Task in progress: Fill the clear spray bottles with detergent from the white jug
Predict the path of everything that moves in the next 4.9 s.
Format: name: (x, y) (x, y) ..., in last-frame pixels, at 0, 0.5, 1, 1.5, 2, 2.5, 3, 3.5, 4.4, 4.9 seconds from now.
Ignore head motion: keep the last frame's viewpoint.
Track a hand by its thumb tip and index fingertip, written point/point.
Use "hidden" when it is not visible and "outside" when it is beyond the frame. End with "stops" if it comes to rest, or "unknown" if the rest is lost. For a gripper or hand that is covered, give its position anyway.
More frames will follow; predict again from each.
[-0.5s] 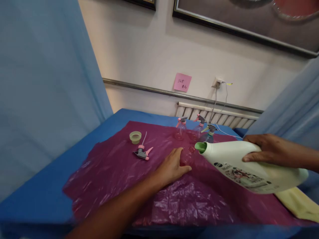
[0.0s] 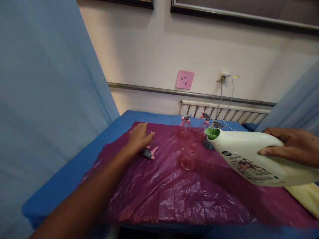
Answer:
white detergent jug: (262, 158) (264, 156) (284, 161) (277, 159) (266, 164) stops
translucent measuring cap: (149, 139) (160, 140) (217, 167) (210, 165) (203, 163) stops
clear pink bottle: (189, 159) (189, 159) (189, 156) (189, 154) (188, 152) (189, 152) (189, 153) stops
left hand: (156, 134)/(153, 128) (167, 142)/(164, 132) (216, 173)/(220, 168) (212, 171)/(214, 162) (191, 164)/(184, 144) (188, 161)/(188, 141) (186, 160)/(187, 141) (185, 160)/(187, 142) stops
right hand: (258, 152)/(260, 150) (266, 149)/(269, 146) (290, 155)/(286, 149) (280, 153)/(279, 148) (264, 156)/(263, 152) (260, 158)/(260, 153) (257, 156)/(259, 151) (256, 155)/(257, 150) (257, 156)/(259, 150) (257, 156)/(260, 150)

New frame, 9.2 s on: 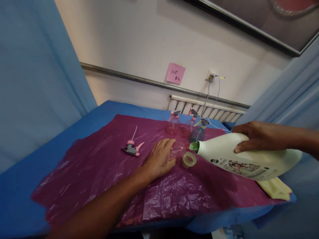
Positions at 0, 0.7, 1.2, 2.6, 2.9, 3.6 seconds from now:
white detergent jug: (243, 156) (243, 156) (243, 156) (232, 158) (236, 157) (249, 159)
left hand: (172, 160)/(177, 143) (172, 160)/(177, 143) (172, 160)/(176, 143) (175, 159)/(174, 141) (174, 158)/(170, 141) unknown
right hand: (236, 151)/(238, 145) (238, 151)/(237, 145) (237, 151)/(237, 145) (232, 156)/(230, 150) (235, 156)/(233, 151) (242, 154)/(241, 151)

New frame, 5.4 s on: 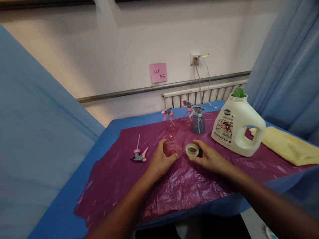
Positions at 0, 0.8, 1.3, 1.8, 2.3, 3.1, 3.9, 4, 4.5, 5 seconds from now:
translucent measuring cap: (192, 151) (186, 129) (183, 132) (181, 133) (180, 134) (183, 132) (194, 150) stops
clear pink bottle: (172, 147) (180, 149) (180, 149) (181, 150) (181, 150) (179, 149) (174, 146) (175, 145) (174, 150) (174, 150)
left hand: (176, 155)/(168, 140) (184, 156)/(176, 141) (185, 156)/(178, 141) (185, 156)/(178, 141) (185, 156)/(178, 141) (184, 156)/(175, 140) (179, 154)/(170, 139) (179, 154)/(170, 139) (173, 158)/(164, 140) (140, 160)/(145, 161)
right hand: (191, 157)/(192, 142) (189, 135)/(182, 125) (189, 133)/(180, 128) (187, 133)/(179, 129) (186, 133)/(177, 131) (187, 136)/(180, 128) (192, 157)/(193, 146) (193, 157)/(194, 144) (188, 148)/(188, 136) (180, 154)/(180, 137)

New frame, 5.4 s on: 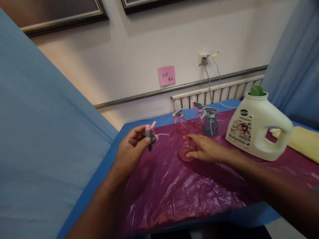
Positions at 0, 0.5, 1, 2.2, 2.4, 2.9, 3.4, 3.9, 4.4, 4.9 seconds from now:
pink and gray spray head with tube: (151, 135) (171, 116) (183, 118) (184, 136) (185, 136) (183, 136) stops
left hand: (152, 138)/(152, 130) (174, 111)/(173, 109) (187, 113)/(184, 111) (185, 139)/(185, 131) (191, 143)/(186, 133) (192, 139)/(187, 134) (190, 138)/(185, 136) (189, 138)/(184, 136) (189, 139)/(186, 136) (188, 140)/(187, 136)
right hand: (189, 155)/(186, 138) (188, 152)/(185, 139) (187, 152)/(186, 139) (185, 135)/(180, 137) (185, 136)/(182, 139) (186, 136)/(184, 138) (183, 135)/(184, 134) (183, 135)/(183, 132) stops

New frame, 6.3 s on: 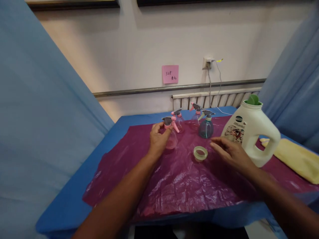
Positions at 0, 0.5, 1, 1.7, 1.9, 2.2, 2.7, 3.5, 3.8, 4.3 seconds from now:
translucent measuring cap: (200, 154) (200, 154) (200, 154) (192, 148) (172, 143) (132, 138) (135, 140) stops
clear pink bottle: (171, 140) (150, 128) (148, 128) stops
pink and gray spray head with tube: (169, 123) (147, 114) (146, 117) stops
clear spray bottle with pink trigger: (178, 120) (178, 120) (178, 120) (178, 120) (178, 120) (178, 120) (178, 120) (179, 118) (179, 118) (182, 134)
left hand: (171, 127)/(167, 124) (149, 116)/(148, 118) (143, 124)/(142, 123) (195, 154)/(192, 138) (176, 149)/(172, 134) (138, 138)/(132, 130) (141, 138)/(136, 131) (183, 119)/(179, 115) (183, 119)/(180, 115) (184, 139)/(183, 134)
right hand: (211, 145)/(209, 142) (217, 153)/(215, 157) (216, 154)/(214, 157) (217, 152)/(215, 156) (217, 153)/(215, 156) (216, 157)/(215, 158) (216, 156)/(214, 158) (215, 152)/(214, 157) stops

